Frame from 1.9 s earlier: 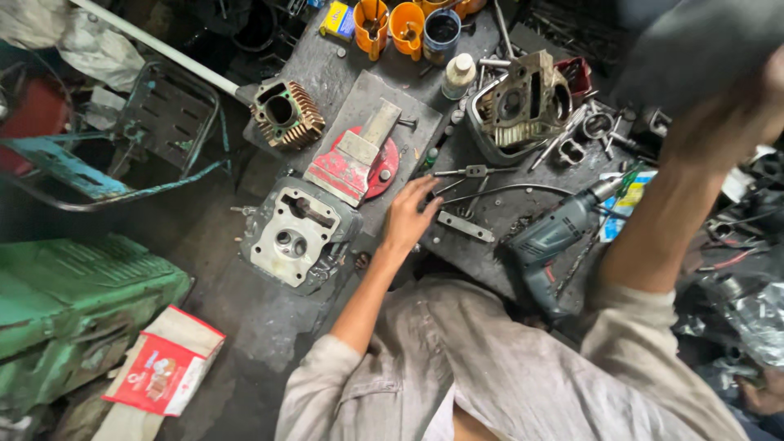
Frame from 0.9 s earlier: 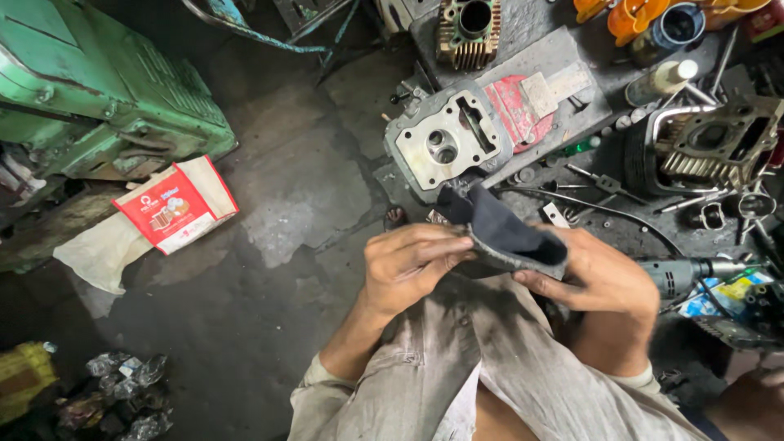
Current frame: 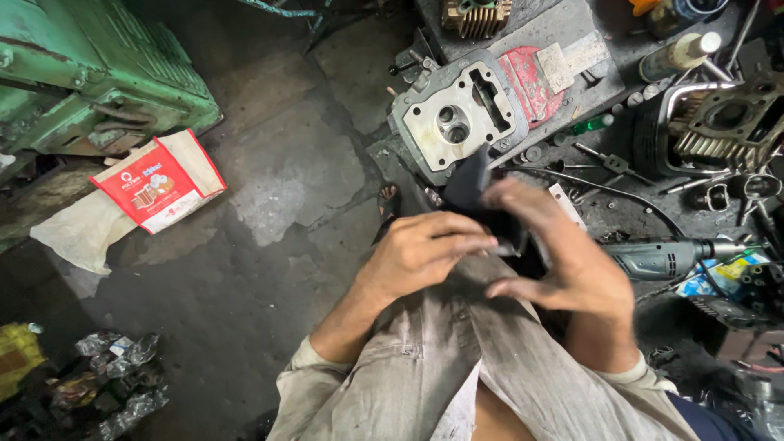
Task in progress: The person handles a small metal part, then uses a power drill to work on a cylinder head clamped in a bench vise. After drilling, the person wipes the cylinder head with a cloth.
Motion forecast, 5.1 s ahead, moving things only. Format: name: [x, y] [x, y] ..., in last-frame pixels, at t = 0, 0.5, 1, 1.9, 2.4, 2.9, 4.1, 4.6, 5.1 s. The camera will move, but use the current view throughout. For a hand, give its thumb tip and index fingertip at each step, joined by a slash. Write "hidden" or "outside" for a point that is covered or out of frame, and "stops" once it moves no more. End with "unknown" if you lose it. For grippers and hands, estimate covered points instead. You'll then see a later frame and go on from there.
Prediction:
dark grey cloth: [480, 202] [499, 239] [455, 223] [492, 186] [510, 239] [481, 203] [535, 153] [531, 109] [556, 188]
left hand: [460, 247]/[486, 239] [477, 241]/[483, 212] [459, 215]/[480, 214] [473, 222]/[497, 218] [480, 246]/[503, 237] [495, 261]/[525, 266] [402, 47]/[413, 39] [422, 43]/[419, 36] [438, 51]/[430, 34]
right hand: [494, 286]/[502, 207] [520, 261]/[514, 229] [450, 164]/[454, 134] [502, 141]/[466, 124] [507, 178]/[501, 165] [484, 162]/[462, 125] [555, 146]/[555, 142] [524, 110]/[544, 104] [594, 173]/[594, 152]

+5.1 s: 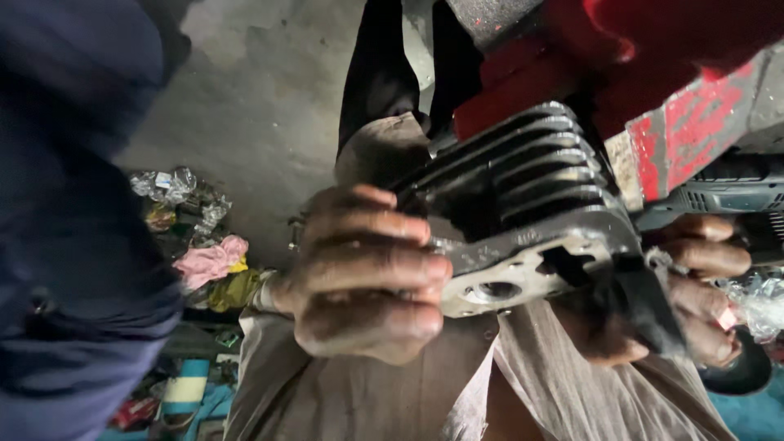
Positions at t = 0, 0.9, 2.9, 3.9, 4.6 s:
dark grey cloth: [643, 304] [522, 292] [501, 365] [547, 246] [550, 232]
left hand: [458, 298]/[436, 312] [447, 278]/[452, 291] [472, 375]/[473, 365] [539, 236]/[555, 202] [565, 267]/[590, 241]
right hand: [721, 289]/[745, 273] [517, 327]/[518, 322] [531, 392]/[541, 387] [538, 373]/[552, 367] [552, 323]/[571, 313]

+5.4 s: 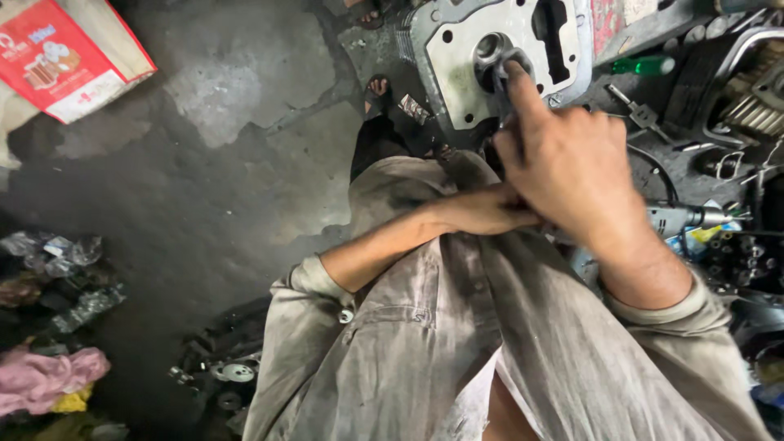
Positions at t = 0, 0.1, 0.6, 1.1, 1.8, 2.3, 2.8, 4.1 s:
dark grey cloth: [512, 92] [534, 139] [502, 92] [528, 84] [552, 167] [528, 126] [524, 128] [543, 178]
left hand: [540, 223]/[554, 206] [544, 213]/[562, 191] [541, 211]/[556, 189] [550, 216]/[568, 186] [539, 221]/[566, 195] [532, 219]/[561, 187] [523, 220]/[553, 188] [517, 192]/[528, 177]
right hand: [508, 137]/[523, 69] [522, 120]/[511, 77] [480, 131]/[505, 109] [527, 112]/[504, 70] [562, 145]/[570, 124] [549, 117]/[524, 83] [539, 120]/[547, 105] [592, 183]/[551, 194]

